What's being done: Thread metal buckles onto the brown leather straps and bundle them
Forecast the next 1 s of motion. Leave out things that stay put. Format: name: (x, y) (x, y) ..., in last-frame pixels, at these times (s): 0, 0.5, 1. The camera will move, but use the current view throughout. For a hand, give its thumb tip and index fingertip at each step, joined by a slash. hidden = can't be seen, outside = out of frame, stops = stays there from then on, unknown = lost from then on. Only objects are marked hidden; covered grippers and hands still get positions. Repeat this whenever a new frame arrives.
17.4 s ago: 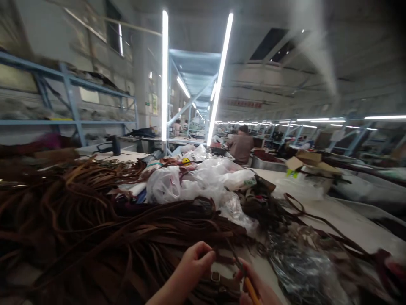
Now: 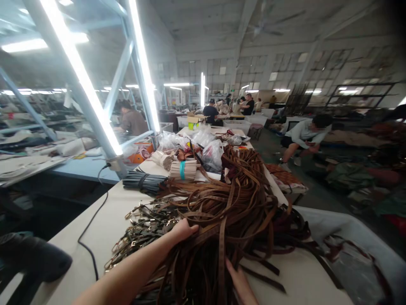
pile of long brown leather straps: (225, 216) (239, 221) (257, 228)

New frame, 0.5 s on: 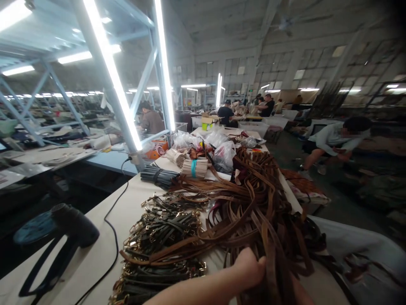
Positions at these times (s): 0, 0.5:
pile of long brown leather straps: (245, 219) (262, 227)

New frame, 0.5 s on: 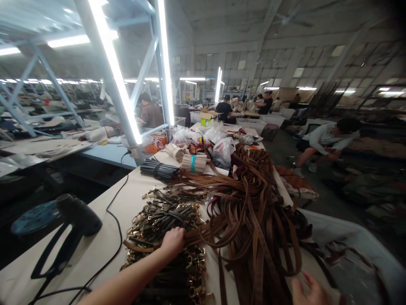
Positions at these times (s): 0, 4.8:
pile of long brown leather straps: (257, 216) (249, 223)
left hand: (188, 246)/(188, 241) (187, 188)/(190, 189)

